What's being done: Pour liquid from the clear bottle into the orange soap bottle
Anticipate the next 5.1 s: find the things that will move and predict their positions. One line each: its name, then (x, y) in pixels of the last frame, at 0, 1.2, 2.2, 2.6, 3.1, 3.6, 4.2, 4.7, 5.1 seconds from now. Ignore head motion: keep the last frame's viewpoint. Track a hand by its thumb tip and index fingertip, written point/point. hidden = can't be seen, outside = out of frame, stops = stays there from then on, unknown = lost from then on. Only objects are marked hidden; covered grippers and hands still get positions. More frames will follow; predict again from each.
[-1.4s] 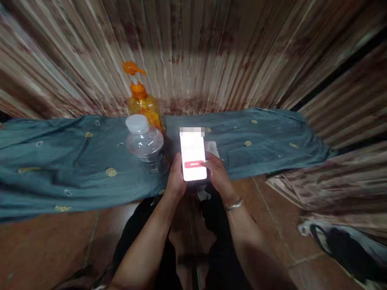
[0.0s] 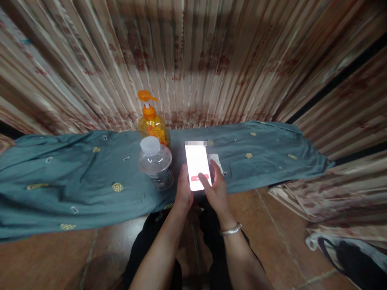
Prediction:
smartphone: (198, 166) (199, 168) (200, 167) (198, 164) (201, 164) (228, 163) (286, 153) (292, 150) (293, 154)
left hand: (185, 160)/(194, 162) (184, 162)/(193, 165) (186, 160)/(196, 164) (185, 159)/(194, 161) (187, 159)/(198, 158) (204, 168)/(204, 162) (202, 170)/(201, 166) (198, 171)/(198, 169) (214, 182)/(210, 186)
right hand: (198, 172)/(208, 159) (211, 168)/(200, 165) (209, 168)/(201, 165) (198, 172)/(210, 158) (194, 184)/(213, 164) (233, 175)/(235, 169) (280, 159)/(297, 157) (285, 154)/(305, 154) (260, 158)/(268, 151)

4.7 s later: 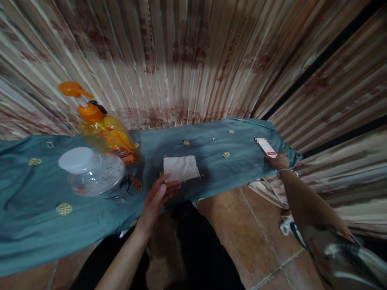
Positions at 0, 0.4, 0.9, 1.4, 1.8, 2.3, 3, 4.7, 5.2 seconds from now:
clear plastic bottle: (104, 179) (104, 179) (104, 179) (109, 178) (113, 176) (107, 180) (108, 180) (70, 205) (70, 205)
white bottle cap: (78, 160) (78, 160) (78, 160) (94, 158) (97, 157) (77, 167) (79, 165) (37, 176) (34, 183)
left hand: (164, 182)/(170, 176) (184, 194)/(181, 196) (144, 209)/(144, 210) (139, 183)/(91, 166) (138, 179)/(108, 167) (136, 184)/(108, 170) (137, 184)/(108, 170) outside unknown
right hand: (261, 151)/(278, 150) (237, 158)/(245, 149) (105, 165)/(119, 136) (65, 166)/(104, 151) (74, 164)/(102, 153) (63, 179)/(91, 156) (74, 175)/(93, 159) (67, 171)/(84, 158) (66, 173)/(87, 158)

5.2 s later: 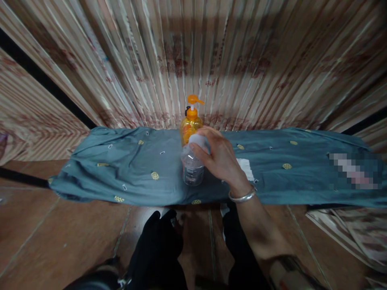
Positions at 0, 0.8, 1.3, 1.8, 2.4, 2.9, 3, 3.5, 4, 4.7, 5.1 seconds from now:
clear plastic bottle: (193, 166) (193, 166) (193, 157) (193, 156) (194, 156) stops
white bottle cap: (197, 143) (198, 139) (198, 137) (229, 150) hidden hidden hidden (287, 179) stops
orange soap bottle: (191, 130) (191, 130) (191, 130) (191, 130) (191, 130) (191, 130) (191, 130) (191, 130) (198, 128) (234, 153) (225, 162)
orange pump with tube: (192, 112) (192, 112) (192, 112) (192, 112) (192, 112) (192, 112) (192, 112) (192, 112) (202, 110) (250, 122) (229, 136)
right hand: (188, 144)/(191, 139) (190, 145)/(187, 137) (186, 145)/(189, 135) (222, 159)/(220, 141) (283, 180)/(278, 180) (285, 179)/(277, 177) (280, 177)/(273, 174) (199, 136)/(202, 115) (197, 134)/(203, 120) (230, 150)/(241, 140) (221, 162)/(232, 150)

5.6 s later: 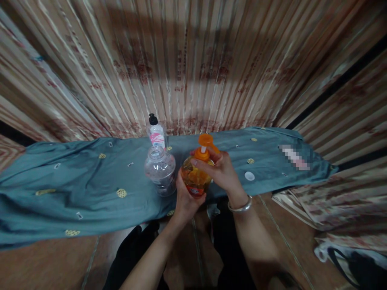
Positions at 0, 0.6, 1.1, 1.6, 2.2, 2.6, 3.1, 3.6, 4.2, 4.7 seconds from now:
orange pump with tube: (203, 154) (200, 152) (207, 152) (207, 152) (207, 153) (206, 152) (207, 153) (208, 153) (207, 154) (213, 149)
right hand: (188, 160)/(191, 158) (192, 162)/(194, 153) (192, 161)/(197, 153) (194, 161)/(200, 149) (195, 161)/(201, 151) (195, 160)/(203, 150) (196, 160)/(203, 152) (198, 160)/(202, 152) (204, 161)/(202, 150) (207, 157)/(205, 148)

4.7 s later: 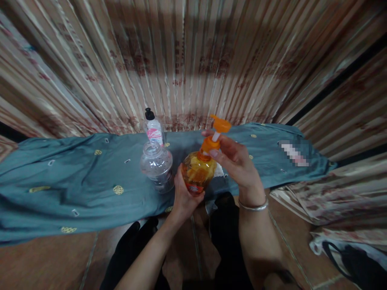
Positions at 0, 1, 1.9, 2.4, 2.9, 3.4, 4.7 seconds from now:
orange soap bottle: (198, 172) (196, 169) (196, 169) (196, 170) (197, 172) (198, 171) (213, 154)
orange pump with tube: (211, 144) outside (343, 114) (236, 133) (229, 149) stops
left hand: (202, 190)/(181, 164) (200, 188)/(181, 163) (200, 187)/(180, 163) (200, 188)/(179, 165) (200, 190)/(180, 167) (203, 190)/(180, 164) (152, 188)/(147, 188)

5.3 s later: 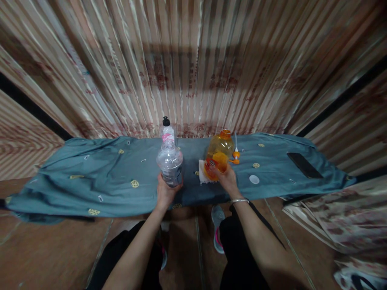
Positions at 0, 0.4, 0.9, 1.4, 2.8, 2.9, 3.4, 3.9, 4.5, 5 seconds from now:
clear plastic bottle: (171, 165) (175, 162) (176, 162) (189, 162) (202, 164) (204, 162) (184, 159) (180, 155) (184, 163) (181, 164)
orange soap bottle: (218, 156) (216, 156) (216, 154) hidden (222, 150) (222, 150) (222, 150) (214, 150) (219, 148) (217, 149)
left hand: (177, 178)/(167, 171) (181, 180)/(170, 170) (191, 184)/(179, 174) (199, 190)/(188, 174) (192, 189)/(180, 168) (186, 182)/(185, 171) (166, 170)/(177, 170) (162, 167)/(170, 166) (165, 174)/(169, 174) (161, 173)/(164, 173)

